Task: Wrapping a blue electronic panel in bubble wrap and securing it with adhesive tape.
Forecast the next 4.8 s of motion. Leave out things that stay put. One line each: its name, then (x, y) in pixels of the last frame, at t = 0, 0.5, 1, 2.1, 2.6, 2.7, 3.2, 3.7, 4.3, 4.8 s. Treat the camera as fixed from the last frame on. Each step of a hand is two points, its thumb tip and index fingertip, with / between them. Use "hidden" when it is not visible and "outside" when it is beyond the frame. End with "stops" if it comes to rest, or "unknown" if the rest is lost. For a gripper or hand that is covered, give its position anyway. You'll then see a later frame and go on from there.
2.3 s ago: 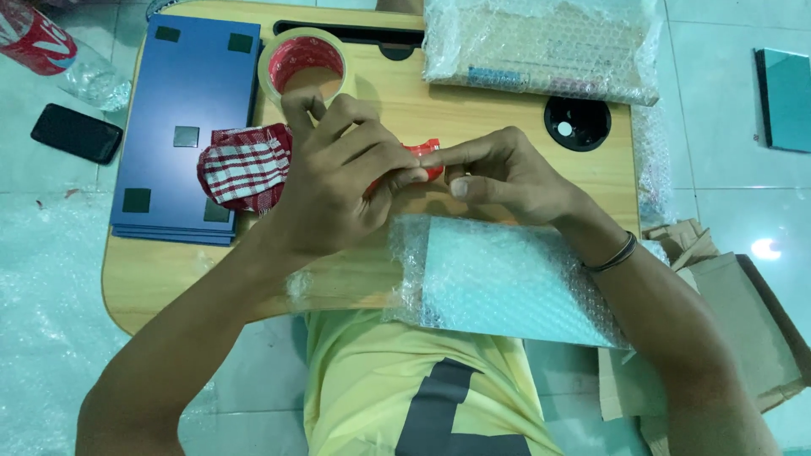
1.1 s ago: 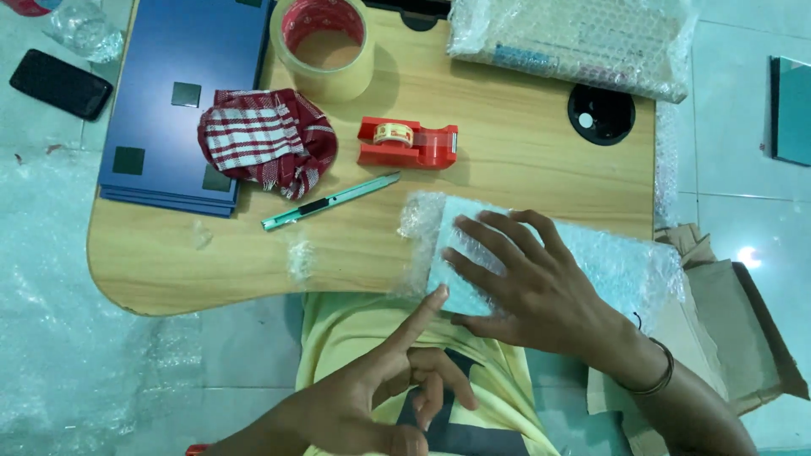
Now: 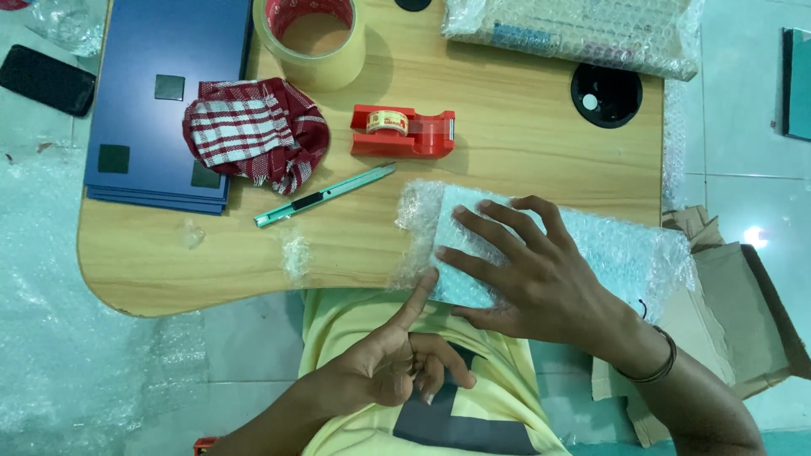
red tape dispenser: (403, 132) (403, 132) (403, 132) (403, 132) (403, 132) (403, 132) (406, 123) (408, 99) (410, 89) (410, 86)
light blue panel in bubble wrap: (545, 256) (541, 253) (541, 253) (547, 258) (516, 260) stops
left hand: (403, 379)/(436, 271) (422, 401)/(441, 357) (417, 287)/(424, 265) (423, 324)/(446, 282) (378, 191)/(375, 106) (358, 158)/(387, 66) (396, 146)/(389, 96) (398, 126)/(388, 67) (385, 110)/(400, 47) (386, 110)/(402, 45)
right hand: (455, 310)/(441, 251) (451, 311)/(439, 254) (450, 313)/(440, 255) (456, 315)/(442, 243) (490, 188)/(492, 127) (452, 143)/(454, 93) (422, 123)/(432, 123) (461, 90)/(459, 112) (469, 87)/(469, 109) (467, 88)/(467, 110)

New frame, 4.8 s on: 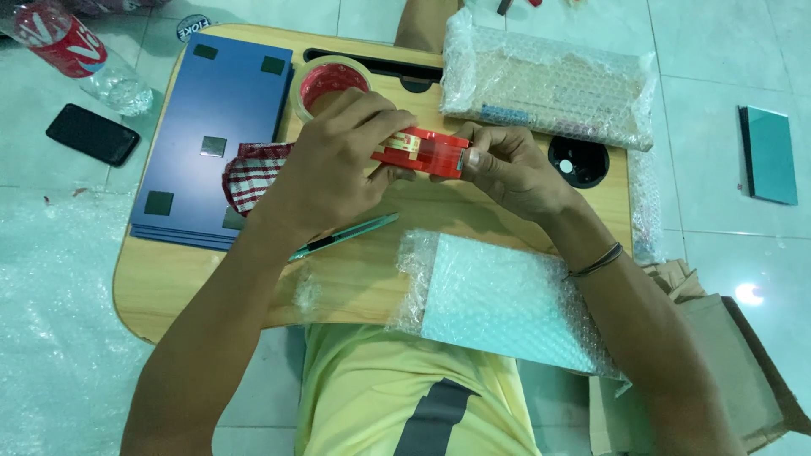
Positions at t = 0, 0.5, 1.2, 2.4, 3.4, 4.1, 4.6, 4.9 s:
red tape dispenser: (422, 152) (417, 141) (415, 184) (443, 181) stops
light blue panel in bubble wrap: (509, 299) (509, 299) (509, 299) (509, 299) (545, 301) (539, 305) (541, 302) (518, 301)
left hand: (401, 170)/(416, 121) (407, 173)/(409, 116) (403, 212)/(403, 154) (456, 206)/(449, 208) (488, 319)/(495, 307) (488, 373)/(508, 369) (501, 376)/(499, 353) (422, 221)/(413, 166)
right hand: (469, 152)/(470, 170) (479, 140)/(493, 147) (479, 162)/(467, 149) (539, 152)/(491, 147) (510, 328)/(509, 289) (509, 334)/(509, 292) (510, 335)/(510, 291) (527, 295)/(521, 254)

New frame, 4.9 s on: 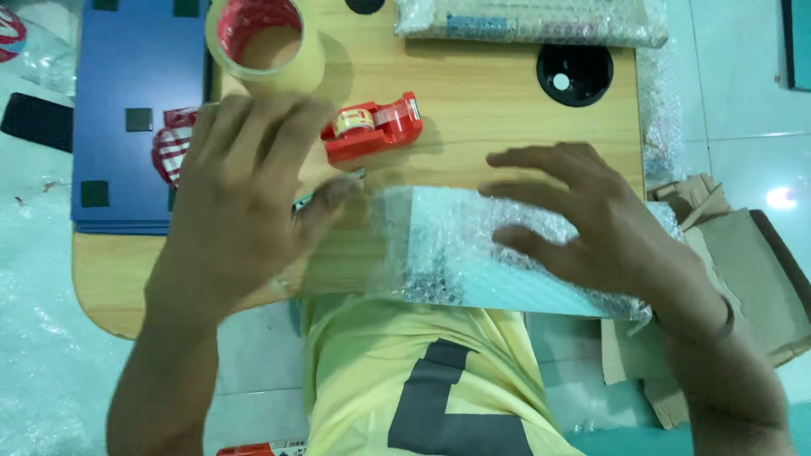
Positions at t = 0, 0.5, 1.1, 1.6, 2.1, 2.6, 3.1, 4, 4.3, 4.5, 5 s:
red tape dispenser: (371, 127) (370, 114) (359, 102) (355, 90) (353, 85) (355, 83) (358, 81) (354, 80) (349, 76) (337, 73) (367, 121)
left hand: (359, 171)/(332, 105) (358, 137)/(349, 67) (304, 95)/(341, 36) (302, 86)/(324, 3) (308, 81)/outside (317, 84)/outside (311, 82)/outside (325, 84)/(315, 5) (338, 95)/(310, 20) (317, 91)/(299, 25) (353, 148)/(353, 66)
right hand: (497, 240)/(487, 196) (377, 115)/(389, 97) (414, 98)/(422, 111) (425, 88)/(438, 100) (419, 94)/(438, 107) (422, 95)/(437, 103) (420, 93)/(428, 100) (420, 81)/(429, 88) (441, 51)/(462, 50) (472, 37)/(470, 54) (460, 113)/(449, 101)

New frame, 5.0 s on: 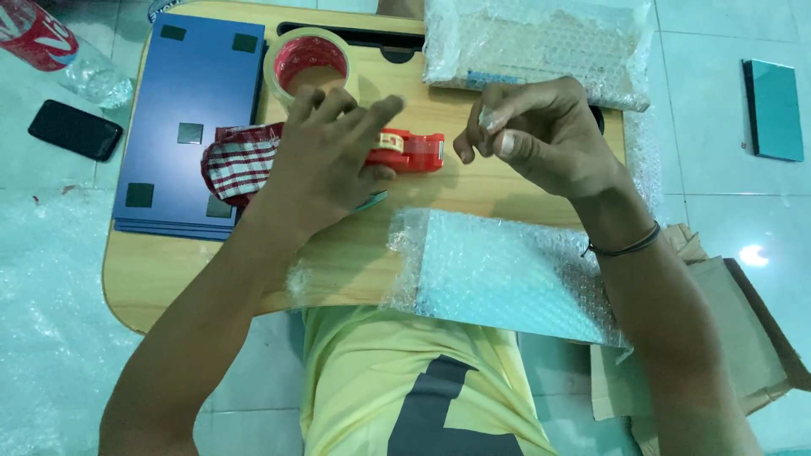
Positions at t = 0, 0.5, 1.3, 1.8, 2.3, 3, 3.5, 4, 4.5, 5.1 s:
red tape dispenser: (403, 151) (441, 138) stops
light blue panel in bubble wrap: (513, 274) (513, 274) (513, 274) (519, 280) (505, 279) (497, 276) (494, 271) (498, 271) (502, 268) (496, 281)
left hand: (386, 174)/(399, 104) (461, 193)/(481, 192) (444, 176)/(477, 187) (502, 206)/(517, 199) (565, 256)/(574, 247) (555, 271)/(563, 269) (541, 297)/(579, 291) (521, 331)/(540, 321) (468, 289)/(481, 271) (423, 276)/(404, 227)
right hand: (501, 149)/(495, 138) (497, 213)/(483, 200) (567, 130)/(512, 141) (560, 291)/(564, 259) (565, 287)/(570, 261) (563, 288)/(558, 253) (574, 312)/(552, 256) (555, 297)/(555, 255) (546, 275)/(581, 204) (636, 281)/(631, 236)

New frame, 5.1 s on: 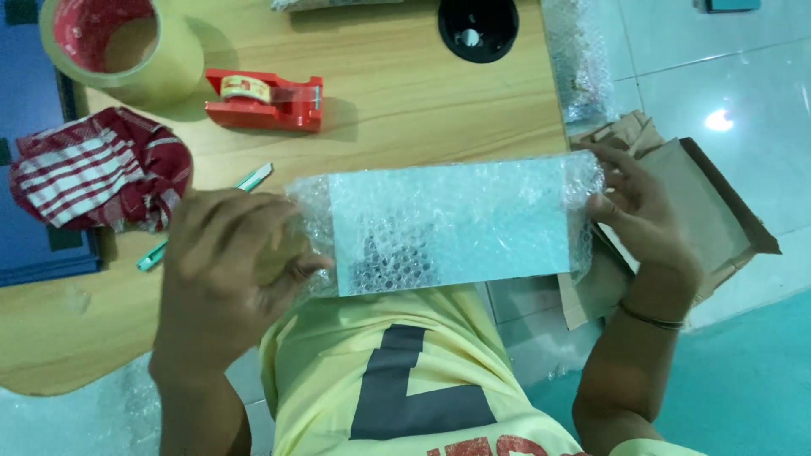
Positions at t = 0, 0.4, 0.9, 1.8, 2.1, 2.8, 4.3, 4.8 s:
red tape dispenser: (265, 100) (265, 100) (265, 100) (295, 112) (313, 134) stops
light blue panel in bubble wrap: (450, 227) (446, 229) (451, 227) (450, 232) (445, 230) (470, 213) (440, 164) (438, 181)
left hand: (334, 258)/(294, 209) (358, 272)/(326, 218) (315, 237)/(275, 188) (285, 138)/(278, 66) (329, 163)/(317, 92) (396, 244)/(395, 191) (431, 21)/outside (409, 51)/(443, 15)
right hand: (592, 201)/(587, 148) (596, 201)/(586, 176) (596, 198)/(610, 145) (538, 199)/(550, 143) (594, 239)/(601, 188) (578, 200)/(606, 183) (518, 67)/(512, 28) (524, 87)/(512, 76)

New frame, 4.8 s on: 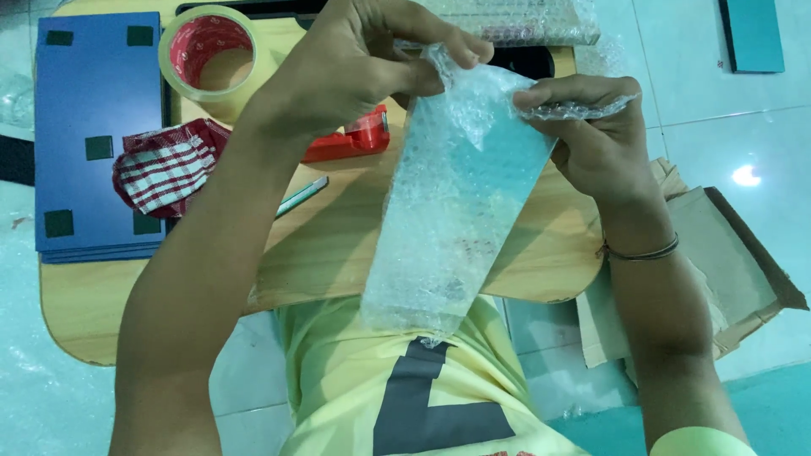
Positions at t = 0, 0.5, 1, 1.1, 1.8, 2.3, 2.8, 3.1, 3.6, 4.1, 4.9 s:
light blue panel in bubble wrap: (456, 196) (455, 190) (451, 191) (453, 192) (456, 193) (457, 208) (442, 212) (443, 219) stops
left hand: (436, 82)/(468, 53) (476, 76)/(479, 41) (463, 80)/(471, 37) (467, 83)/(475, 43) (477, 74)/(471, 63) (461, 95)/(485, 69) (428, 103)/(451, 118) (428, 111)/(455, 129) (454, 102)/(484, 58) (459, 131)/(466, 113) (458, 131)/(468, 109)
right hand: (536, 116)/(525, 107) (493, 89)/(519, 85) (485, 84)/(495, 69) (490, 90)/(500, 63) (492, 94)/(505, 67) (502, 109)/(513, 78) (511, 151)/(496, 101) (498, 97)/(494, 112) (477, 139)/(493, 127) (509, 145)/(507, 93) (573, 121)/(522, 130)

